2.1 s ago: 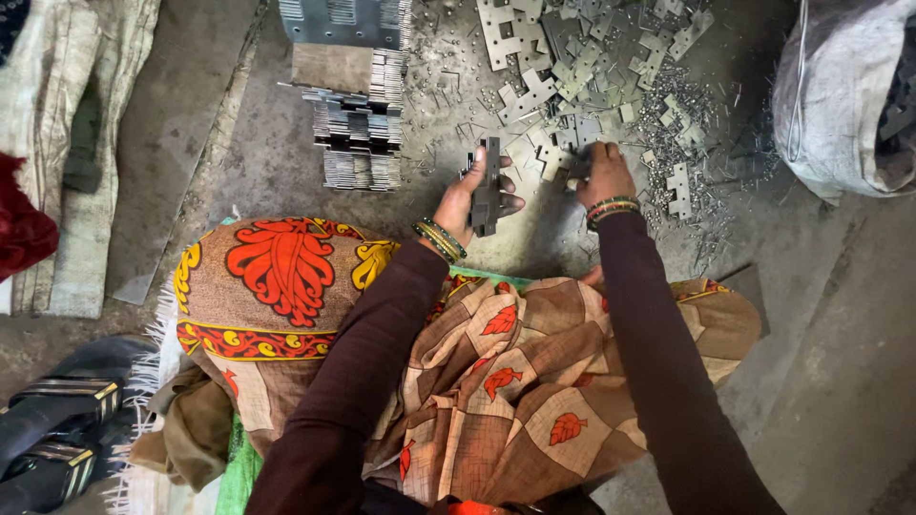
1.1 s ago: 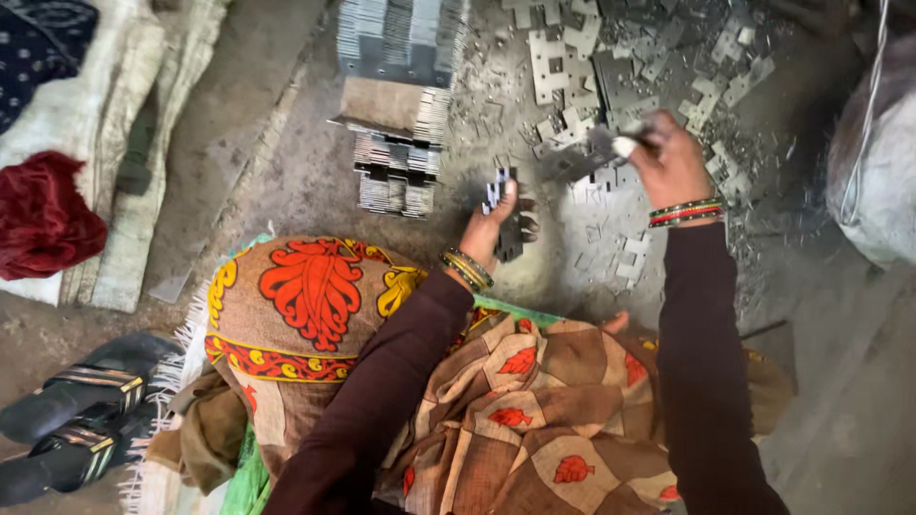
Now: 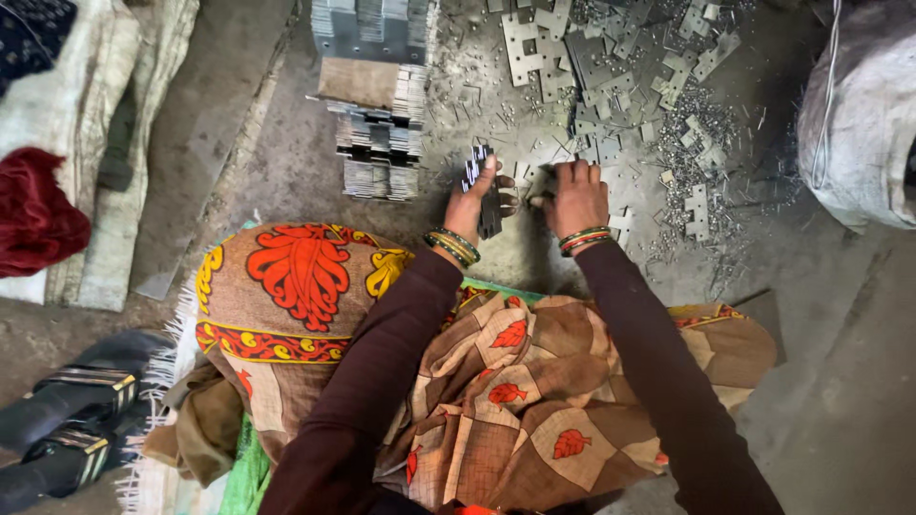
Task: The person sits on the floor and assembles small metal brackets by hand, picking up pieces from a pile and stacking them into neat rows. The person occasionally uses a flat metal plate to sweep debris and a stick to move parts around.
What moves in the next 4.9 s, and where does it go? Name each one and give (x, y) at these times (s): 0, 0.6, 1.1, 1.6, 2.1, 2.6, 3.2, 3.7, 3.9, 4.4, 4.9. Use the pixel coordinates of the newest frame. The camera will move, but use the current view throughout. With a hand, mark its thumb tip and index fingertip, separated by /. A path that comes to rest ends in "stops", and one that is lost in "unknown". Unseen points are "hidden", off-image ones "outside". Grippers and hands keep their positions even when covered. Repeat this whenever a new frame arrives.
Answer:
thick bunch of notched metal brackets: (485, 189) (491, 184) (479, 186) (474, 186) (491, 188) (491, 191) (505, 189) (507, 182) (508, 186) (509, 189) (508, 198)
left hand: (490, 163)/(500, 168) (484, 155)/(511, 168) (479, 158)/(497, 169) (461, 158)/(488, 161) (488, 161)/(511, 165) (496, 166)/(513, 167) (510, 164)/(525, 173) (500, 157)/(528, 170) (499, 157)/(527, 168) (513, 164)/(531, 171) (512, 174)/(525, 176)
right hand: (555, 204)/(569, 170) (593, 79)/(628, 54) (553, 161)/(563, 137) (535, 164)/(538, 150) (578, 169)/(589, 145) (576, 187)/(587, 175) (636, 149)/(646, 126) (607, 81)/(613, 70) (614, 86)/(615, 67) (628, 163)/(638, 148) (590, 212)/(615, 202)

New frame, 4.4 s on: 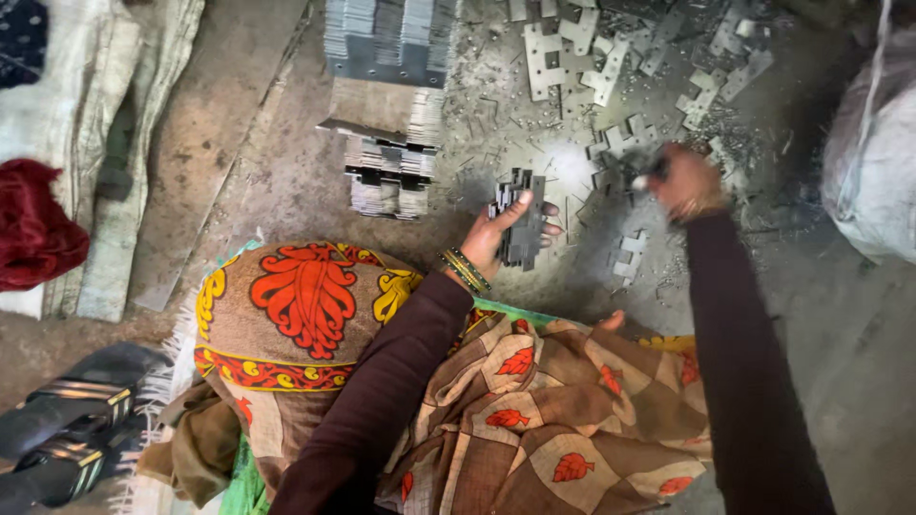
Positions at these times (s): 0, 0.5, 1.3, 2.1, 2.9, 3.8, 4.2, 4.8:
thick bunch of notched metal brackets: (521, 217) (520, 225) (520, 220) (509, 213) (509, 212) (486, 199) (502, 207) (506, 202)
left hand: (527, 194)/(545, 198) (525, 202)/(538, 202) (516, 194)/(544, 192) (528, 213)/(529, 189) (500, 191)/(522, 189) (493, 182)/(500, 175) (459, 180)/(520, 173) (508, 182)/(507, 171)
right hand: (644, 183)/(655, 168) (601, 231)/(628, 221) (625, 153)/(648, 130) (631, 224)/(645, 199) (600, 170)/(628, 157) (547, 110)/(542, 45) (605, 166)/(600, 140) (596, 158)/(592, 152)

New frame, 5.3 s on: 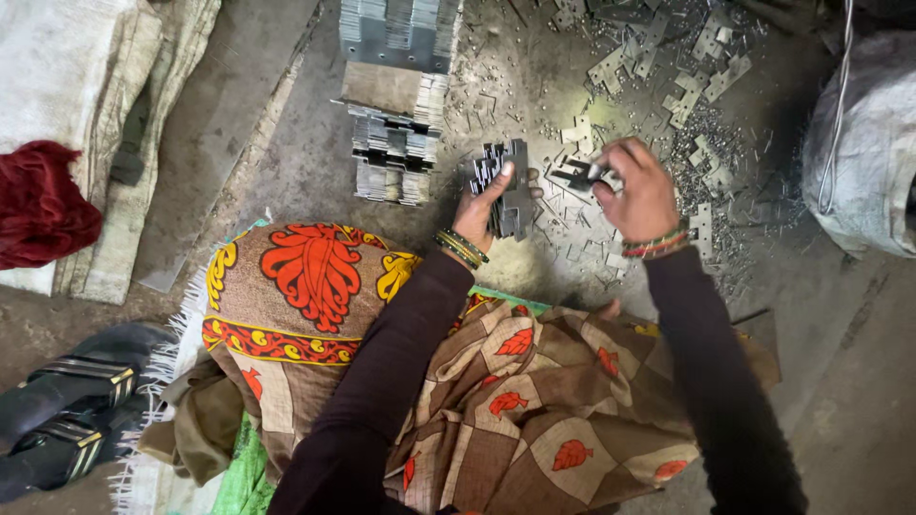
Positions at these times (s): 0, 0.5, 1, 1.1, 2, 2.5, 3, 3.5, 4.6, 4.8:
thick bunch of notched metal brackets: (502, 187) (513, 194) (505, 184) (507, 193) (494, 181) (499, 180) (467, 237) (438, 245) (428, 239) (431, 233)
left hand: (506, 170)/(516, 165) (489, 168)/(517, 165) (509, 181)/(507, 169) (517, 181)/(511, 165) (498, 175)/(497, 162) (502, 172)/(502, 160) (460, 228)/(464, 204) (406, 235)/(441, 210) (390, 232)/(427, 200) (394, 225)/(427, 195)
right hand: (594, 182)/(602, 163) (600, 220)/(607, 200) (578, 221)/(602, 202) (587, 211)/(602, 196) (570, 168)/(577, 151) (585, 143)/(601, 126) (523, 244)/(515, 217) (446, 240)/(462, 208) (446, 240)/(452, 214) (491, 229)/(497, 202)

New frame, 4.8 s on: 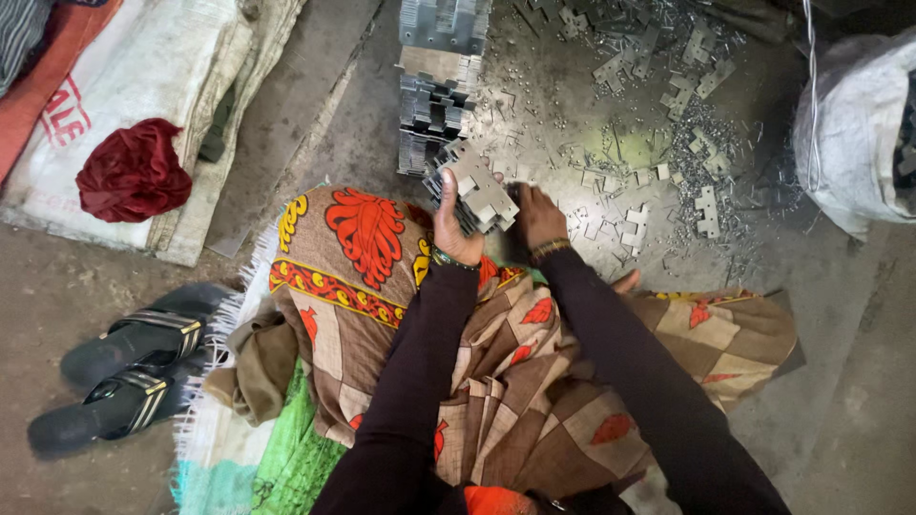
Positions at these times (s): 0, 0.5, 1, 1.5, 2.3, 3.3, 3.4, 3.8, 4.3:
thick bunch of notched metal brackets: (472, 187) (476, 173) (498, 173) (517, 194) (531, 188) (545, 210) (548, 214) (560, 207) (554, 196)
dark flat metal sweeping plate: (517, 222) (560, 198) (545, 242) hidden hidden hidden hidden hidden hidden
left hand: (443, 175)/(468, 157) (448, 162)/(473, 148) (483, 158)/(497, 145) (515, 168)/(520, 167) (508, 164)/(538, 168) (531, 248)/(516, 184) (523, 243)/(525, 187) (519, 217)/(542, 172) (541, 230)/(534, 166)
right hand: (518, 212)/(522, 188) (583, 155)/(585, 135) (560, 235)/(550, 217) (566, 186)/(552, 187) (532, 217)/(561, 174) (542, 239)/(572, 186) (542, 245)/(577, 192) (545, 237)/(586, 192) (559, 225)/(585, 173)

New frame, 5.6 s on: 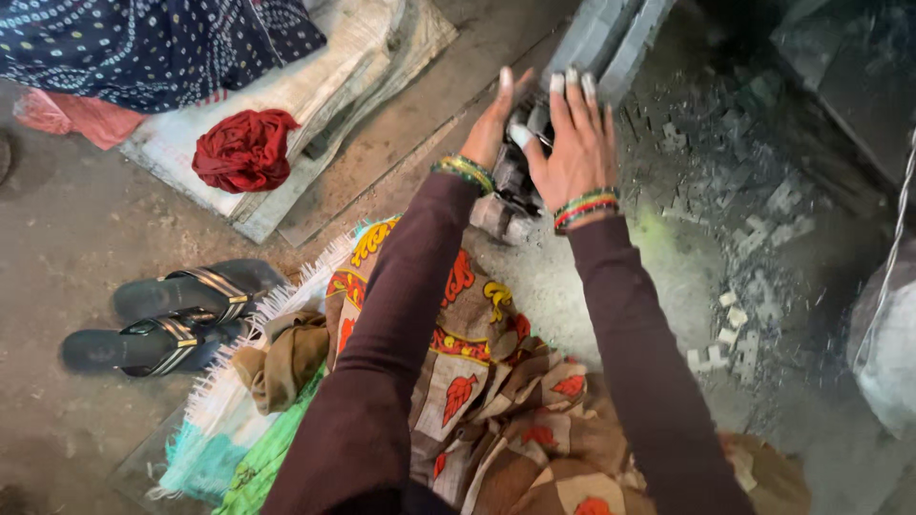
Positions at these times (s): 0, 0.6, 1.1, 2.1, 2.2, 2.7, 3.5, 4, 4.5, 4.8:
thick bunch of notched metal brackets: (532, 126) (536, 121) (539, 129) (560, 138) (562, 137) (554, 140) (538, 155) stops
left hand: (500, 79)/(532, 75) (496, 86)/(529, 80) (505, 76)/(532, 69) (551, 141)/(543, 73) (551, 142)/(542, 72) (539, 143)/(527, 62) (544, 34)/outside (686, 315)/(701, 294) (643, 250)/(638, 235) (631, 250)/(619, 225)
right hand: (518, 145)/(556, 85) (525, 152)/(562, 94) (511, 162)/(558, 98) (572, 156)/(631, 109) (571, 157)/(630, 114) (570, 151)/(626, 112) (678, 145)/(729, 109) (782, 198)/(794, 217) (751, 200)/(752, 203) (712, 188)/(720, 182)

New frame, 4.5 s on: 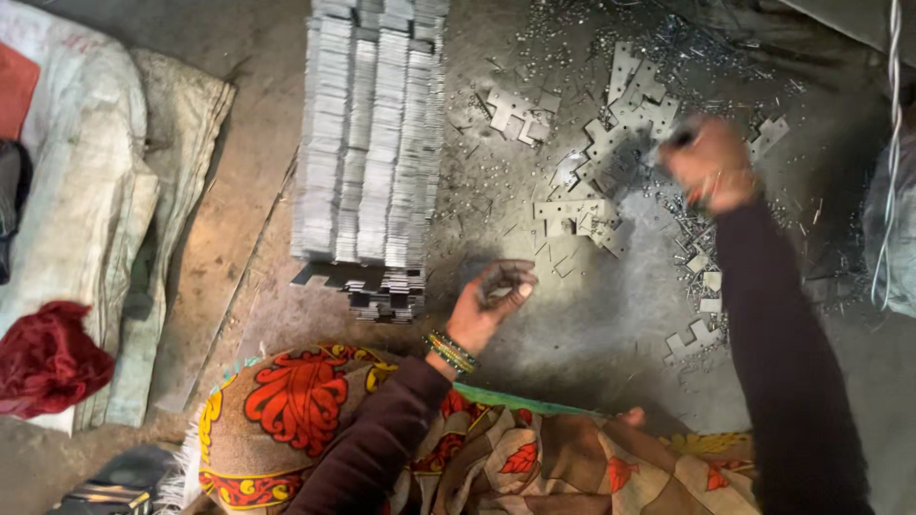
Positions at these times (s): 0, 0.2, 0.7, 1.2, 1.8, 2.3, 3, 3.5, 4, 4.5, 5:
small bunch of notched metal brackets: hidden (495, 270) (477, 275) (465, 286) (478, 273) (477, 276) (506, 286) (502, 309) (428, 356) (446, 339) (443, 327)
left hand: (532, 293)/(528, 265) (524, 290)/(506, 256) (478, 259)/(501, 260) (466, 256)/(501, 257) (480, 312)/(472, 252) (483, 257)/(507, 254) (486, 264)/(505, 263) (509, 319)/(510, 285) (410, 324)/(451, 327) (442, 322)/(466, 315) (431, 301)/(465, 302)
right hand: (671, 142)/(677, 141) (598, 174)/(609, 158) outside (678, 7)/outside (523, 103)/(523, 85) (658, 68)/(656, 52) (576, 285)/(563, 258) (554, 309)/(562, 279) (489, 334)/(481, 307) (525, 345)/(499, 311) (506, 311)/(500, 295)

